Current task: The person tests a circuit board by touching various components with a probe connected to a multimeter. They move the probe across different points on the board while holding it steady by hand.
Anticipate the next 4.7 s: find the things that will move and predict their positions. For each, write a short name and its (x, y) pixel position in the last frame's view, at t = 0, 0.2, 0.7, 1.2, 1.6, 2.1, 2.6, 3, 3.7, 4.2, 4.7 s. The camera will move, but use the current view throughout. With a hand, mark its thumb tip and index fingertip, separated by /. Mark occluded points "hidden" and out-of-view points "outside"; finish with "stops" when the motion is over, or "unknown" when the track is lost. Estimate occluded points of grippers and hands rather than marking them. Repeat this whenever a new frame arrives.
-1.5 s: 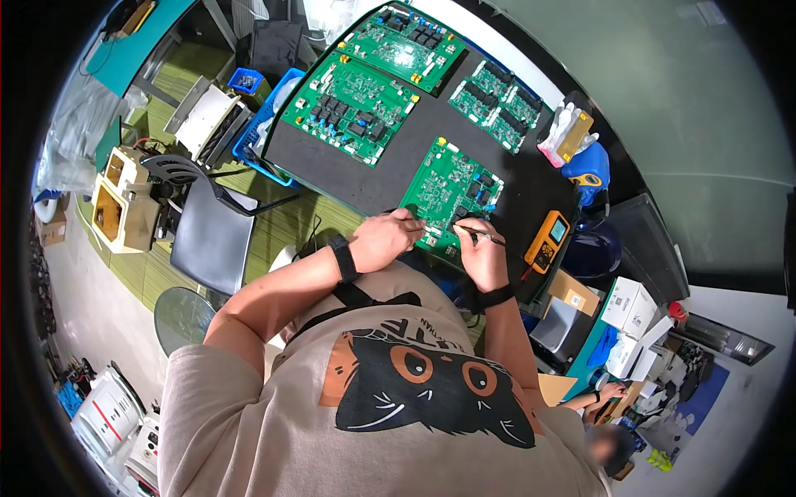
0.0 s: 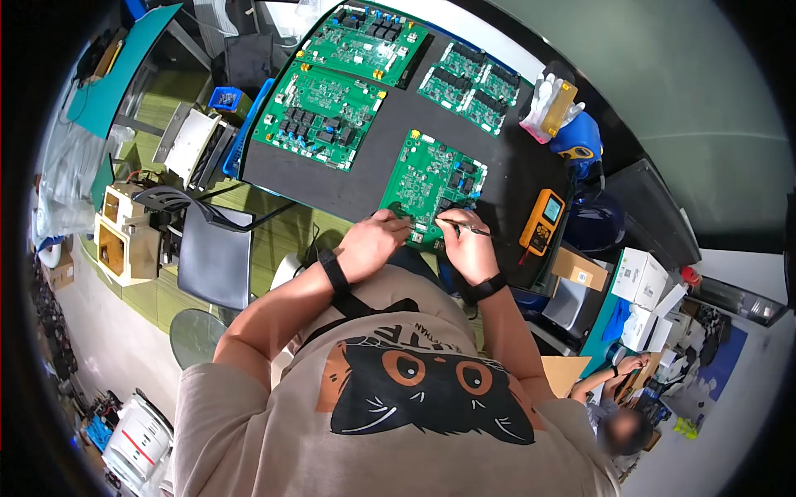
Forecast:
thin black pen-like probe: (464, 225) (467, 226) (465, 228) (462, 231) (463, 233) (467, 234) (476, 235) (473, 224) (470, 216) (470, 211) (470, 210)
left hand: (399, 246)/(409, 230) (401, 248)/(410, 231) (404, 251)/(412, 232) (408, 249)/(415, 232) (407, 245)/(414, 227) (393, 233)/(408, 212) (393, 244)/(408, 223) stops

